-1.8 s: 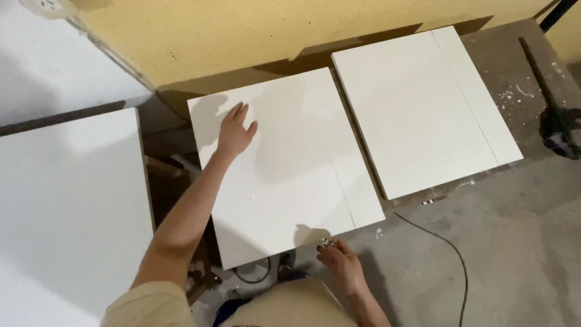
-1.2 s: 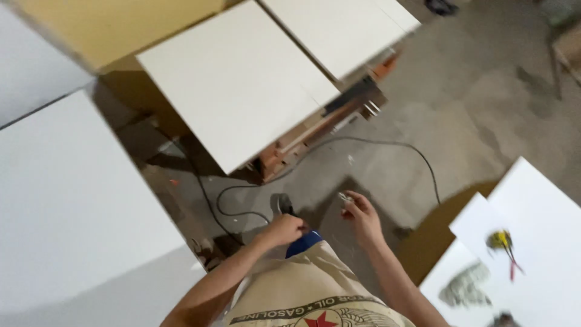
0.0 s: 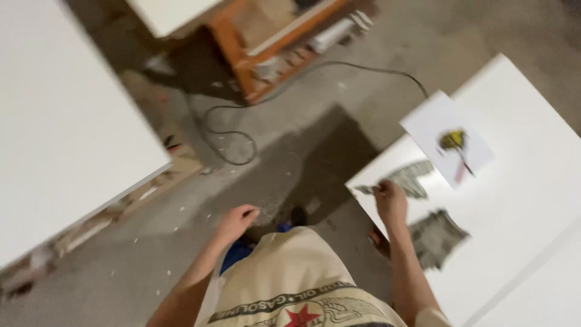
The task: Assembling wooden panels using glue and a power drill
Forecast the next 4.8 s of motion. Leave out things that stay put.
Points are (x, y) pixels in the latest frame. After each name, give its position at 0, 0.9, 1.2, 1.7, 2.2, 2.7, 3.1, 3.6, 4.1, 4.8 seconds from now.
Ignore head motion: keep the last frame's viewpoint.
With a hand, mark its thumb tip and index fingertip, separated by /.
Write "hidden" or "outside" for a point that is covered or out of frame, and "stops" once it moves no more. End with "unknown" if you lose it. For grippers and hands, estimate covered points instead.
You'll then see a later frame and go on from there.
left hand: (258, 214)/(258, 211) outside outside outside outside outside outside (51, 217)/(46, 207) (114, 206)/(106, 180) outside
right hand: (373, 188)/(380, 185) outside (14, 319)/(9, 297) (84, 148)/(107, 121) (69, 137)/(81, 110) (70, 161)/(104, 141) (48, 182)/(78, 153) (55, 187)/(54, 151) (168, 186)/(171, 182) (84, 162)/(91, 128)

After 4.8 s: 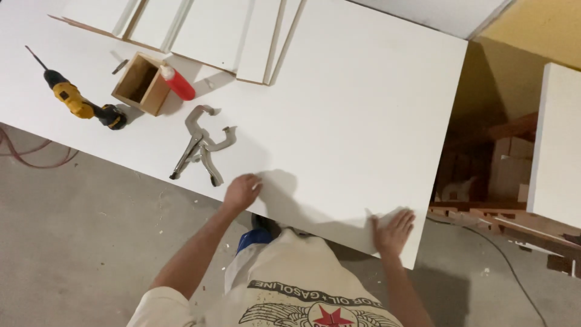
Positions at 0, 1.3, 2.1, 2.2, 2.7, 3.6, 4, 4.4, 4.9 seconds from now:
narrow white board with pocket holes: (260, 40) (260, 40) (262, 22) (259, 22) (312, 75) (392, 226) (394, 243) (427, 273) (409, 315)
left hand: (261, 186)/(262, 180) (246, 170)/(249, 133) (267, 60)/(244, 42) (262, 62)/(243, 42) (268, 132)/(266, 104) (334, 234)/(360, 217) (339, 248)/(365, 232) (358, 262)/(391, 240) (223, 223)/(218, 207)
right hand: (371, 218)/(406, 209) (247, 125)/(221, 130) (291, 144)/(296, 147) (289, 144)/(295, 145) (305, 141)/(305, 149) (388, 269)/(394, 259) outside/(523, 316) (434, 277)/(421, 272) outside/(427, 326)

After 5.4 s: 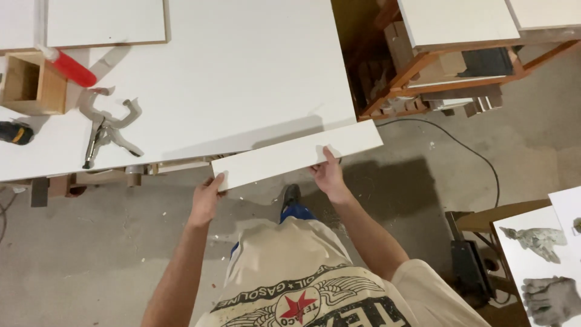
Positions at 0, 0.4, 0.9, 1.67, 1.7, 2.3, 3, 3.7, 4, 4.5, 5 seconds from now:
narrow white board with pocket holes: (298, 154) (293, 127) (294, 122) (283, 129) (283, 129) (295, 113) (298, 82) (293, 75) (299, 38) outside (272, 62)
left hand: (225, 173)/(219, 178) (228, 146)/(228, 153) (205, 143)/(221, 157) (243, 178)/(253, 176) (253, 182)/(251, 179) (226, 160)/(221, 155) (213, 118)/(213, 112) (220, 107)/(212, 101) (224, 70)/(212, 68) (233, 64)/(228, 67) (211, 94)/(174, 68)
right hand: (326, 147)/(316, 149) (315, 124)/(310, 128) (318, 129)/(306, 144) (259, 210)/(253, 185) (264, 205)/(260, 183) (369, 120)/(366, 117) (362, 88)/(357, 84) (357, 81)/(358, 74) (362, 38)/(364, 39) outside (291, 100)/(290, 89)

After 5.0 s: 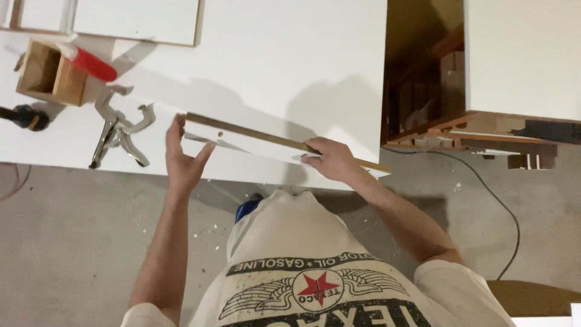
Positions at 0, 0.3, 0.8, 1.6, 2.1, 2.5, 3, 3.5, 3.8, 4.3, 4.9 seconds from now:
narrow white board with pocket holes: (280, 148) (284, 177) (282, 177) (296, 170) (299, 169) stops
large white panel with two small holes: (138, 20) (138, 20) (138, 20) (138, 20) (138, 20) (138, 20) (138, 20) (138, 20) (138, 20) (138, 20) outside
left hand: (214, 144)/(177, 116) (216, 174)/(208, 162) (207, 175)/(205, 163) (224, 170)/(222, 161) (228, 170)/(222, 161) (257, 198)/(240, 174) (333, 207)/(331, 208) (268, 175)/(271, 182) (168, 163)/(178, 168) (156, 94)/(156, 93) (98, 5)/(83, 1)
right hand: (302, 158)/(305, 141) (292, 180)/(290, 173) (381, 166)/(380, 156) (368, 183)/(374, 174) (373, 180)/(378, 173) (320, 208)/(317, 198) (360, 220)/(363, 206) (412, 195)/(406, 195) (414, 124)/(405, 131) (261, 80)/(262, 82) (175, 37)/(196, 30)

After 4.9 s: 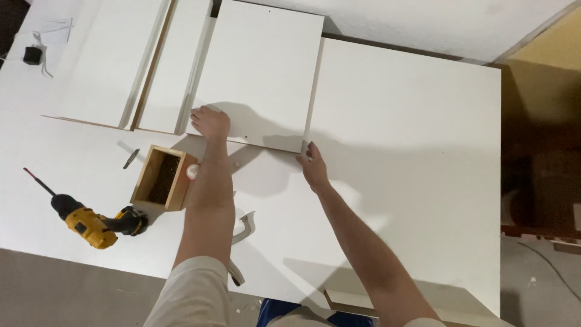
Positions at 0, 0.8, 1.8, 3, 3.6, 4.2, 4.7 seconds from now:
large white panel with two small holes: (258, 76) (285, 90) (451, 171) hidden hidden outside outside
left hand: (216, 114)/(202, 109) (233, 114)/(217, 116) (313, 167)/(345, 148) outside outside outside outside
right hand: (297, 156)/(312, 144) (320, 144)/(330, 152) (423, 157)/(408, 172) outside outside outside outside

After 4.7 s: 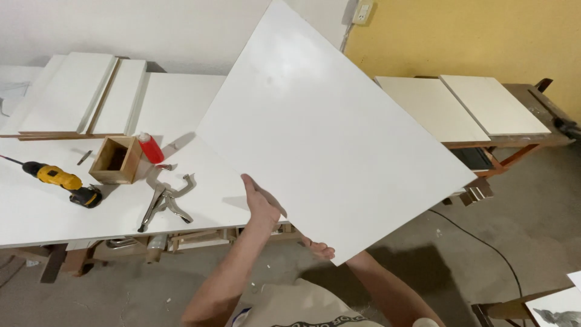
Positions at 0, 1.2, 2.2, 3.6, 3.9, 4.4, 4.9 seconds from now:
large white panel with two small holes: (325, 136) (308, 139) (310, 145) (302, 122) (313, 112) (316, 126) (310, 146)
left hand: (240, 166)/(255, 176) (233, 15)/(240, 9) (231, 188)/(225, 188) (279, 199)/(272, 184) (212, 130)/(217, 130) (245, 117)/(245, 130) (263, 136)/(253, 149)
right hand: (334, 190)/(347, 187) (360, 206)/(357, 204) (372, 191)/(366, 194) (337, 160)/(324, 161) (458, 156)/(431, 131) (394, 124)/(388, 143) (361, 148)/(364, 158)

